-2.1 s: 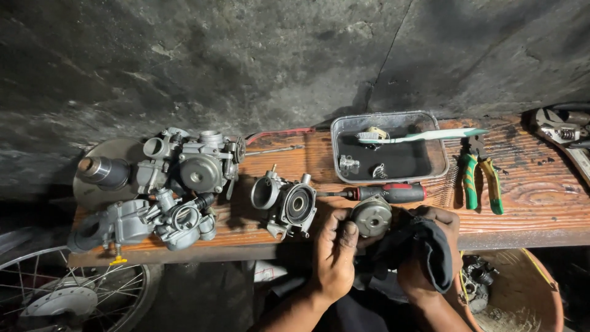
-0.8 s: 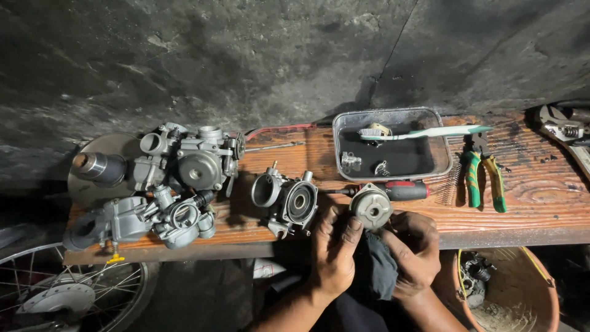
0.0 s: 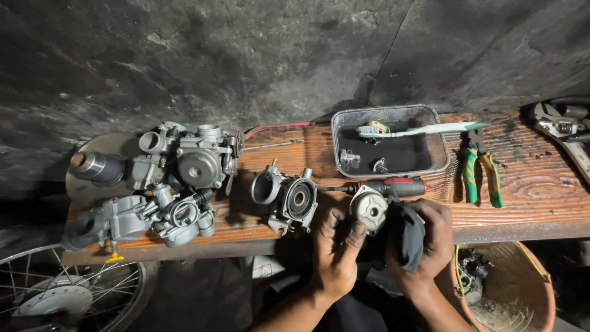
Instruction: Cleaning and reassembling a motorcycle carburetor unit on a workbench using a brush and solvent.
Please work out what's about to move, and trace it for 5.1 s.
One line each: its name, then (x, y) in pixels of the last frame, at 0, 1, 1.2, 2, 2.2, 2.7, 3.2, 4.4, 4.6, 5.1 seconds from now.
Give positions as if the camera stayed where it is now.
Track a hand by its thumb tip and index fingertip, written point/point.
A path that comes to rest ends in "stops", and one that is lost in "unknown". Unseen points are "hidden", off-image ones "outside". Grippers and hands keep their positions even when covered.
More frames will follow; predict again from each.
round metal carburetor cap: (370, 209) (365, 206) (366, 229) (344, 267) (346, 265) (363, 226) (371, 217) (362, 218) stops
dark cloth rag: (403, 235) (381, 263) (411, 239) (384, 222) (361, 209) (392, 232) stops
long coil spring: (449, 179) (449, 179) (449, 179) (449, 179) (449, 179) (449, 179) (449, 179) (463, 208) (389, 207) (316, 205)
left hand: (360, 225)/(361, 222) (361, 232)/(353, 236) (363, 258)/(355, 250) (335, 301)/(333, 282) (338, 298)/(333, 279) (352, 248)/(347, 234) (364, 225)/(353, 200) (356, 254)/(339, 226) (330, 260)/(312, 235) (309, 228)/(260, 191)
right hand: (400, 221)/(413, 206) (379, 253)/(378, 236) (396, 244)/(418, 216) (392, 226)/(405, 215) (374, 256)/(361, 235) (384, 301)/(371, 254) (448, 204)/(465, 191) (467, 210)/(476, 203) (419, 221)/(426, 209) (341, 215)/(349, 201)

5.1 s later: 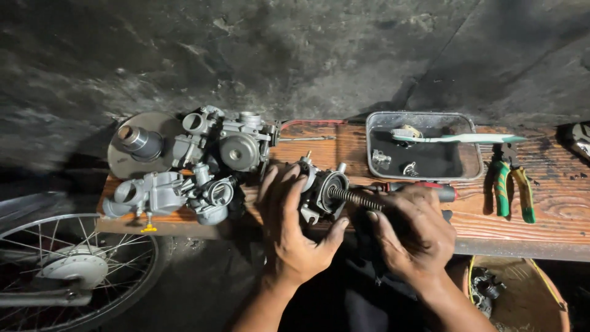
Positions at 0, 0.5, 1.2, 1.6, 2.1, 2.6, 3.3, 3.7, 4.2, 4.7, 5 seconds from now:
round metal carburetor cap: (390, 218) (390, 218) (390, 218) (390, 218) (389, 218) (393, 223) (384, 205) (369, 200) (351, 197) (335, 194) (332, 191)
long coil spring: (355, 198) (338, 199) (343, 196) (343, 196) (343, 196) (343, 196) (345, 196) (346, 196) hidden hidden hidden
carburetor body with black diaphragm: (318, 191) (317, 193) (319, 192) (320, 192) (321, 192) (314, 178) (314, 178) (319, 184) (323, 187) (308, 190) (314, 188)
left hand: (345, 220)/(302, 180) (334, 216)/(305, 181) (343, 222)/(302, 183) (346, 226)/(306, 186) (339, 228)/(302, 188) (385, 259)/(371, 211) (374, 230)/(371, 191) (335, 199)/(343, 186) (312, 208)/(337, 191) (328, 207)/(304, 159) (339, 203)/(319, 164)
right hand: (375, 211)/(384, 199) (347, 210)/(351, 192) (381, 243)/(403, 199) (373, 246)/(399, 194) (374, 246)/(397, 196) (379, 258)/(404, 200) (398, 225)/(384, 186) (387, 216)/(365, 188) (342, 220)/(361, 175) (335, 218)/(363, 178) (335, 210)/(355, 178)

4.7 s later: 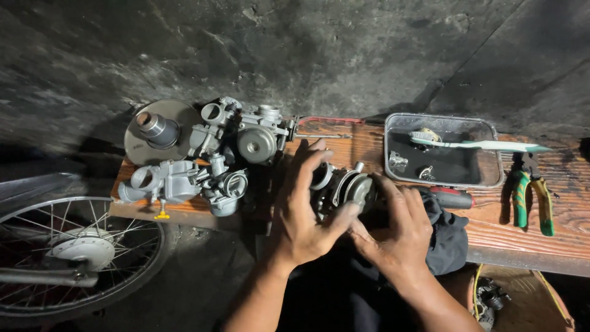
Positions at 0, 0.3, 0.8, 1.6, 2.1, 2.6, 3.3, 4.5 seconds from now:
dark cloth rag: (445, 238) (445, 238) (445, 238) (445, 238) (445, 238) (445, 238) (445, 238) (438, 217)
carburetor body with black diaphragm: (334, 186) (336, 185) (335, 183) (335, 181) (336, 182) (337, 183) (339, 183) (346, 171)
left hand: (352, 205)/(330, 155) (360, 202)/(342, 161) (359, 201)/(345, 164) (355, 197)/(347, 163) (354, 198)/(346, 167) (357, 198)/(345, 169) (361, 199)/(345, 167) (365, 195)/(330, 173)
right hand: (352, 217)/(384, 178) (353, 208)/(376, 178) (353, 208)/(374, 177) (357, 199)/(372, 173) (355, 198)/(373, 171) (355, 202)/(373, 178) (357, 203)/(373, 180) (467, 210)/(474, 199)

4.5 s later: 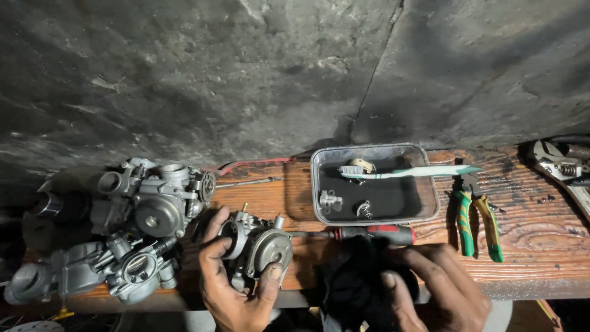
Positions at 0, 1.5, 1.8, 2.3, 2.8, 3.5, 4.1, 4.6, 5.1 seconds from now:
dark cloth rag: (360, 281) (321, 282) (324, 285) (331, 274) (304, 298) (319, 295) stops
right hand: (388, 271)/(395, 254) (340, 265)/(347, 246) (346, 272)/(349, 253) (361, 268)/(366, 263) (293, 301)/(293, 268) (412, 264)/(419, 230) (410, 258)/(414, 233) (446, 266)/(447, 242) (410, 255)/(421, 225)

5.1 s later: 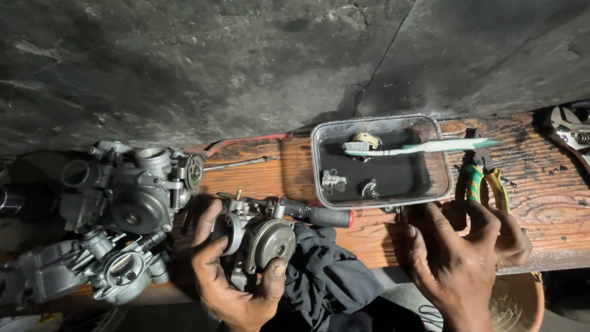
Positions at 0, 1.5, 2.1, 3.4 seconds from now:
right hand: (416, 233)/(428, 202) (337, 245)/(338, 234) (308, 228)/(305, 220) (301, 269)/(300, 231)

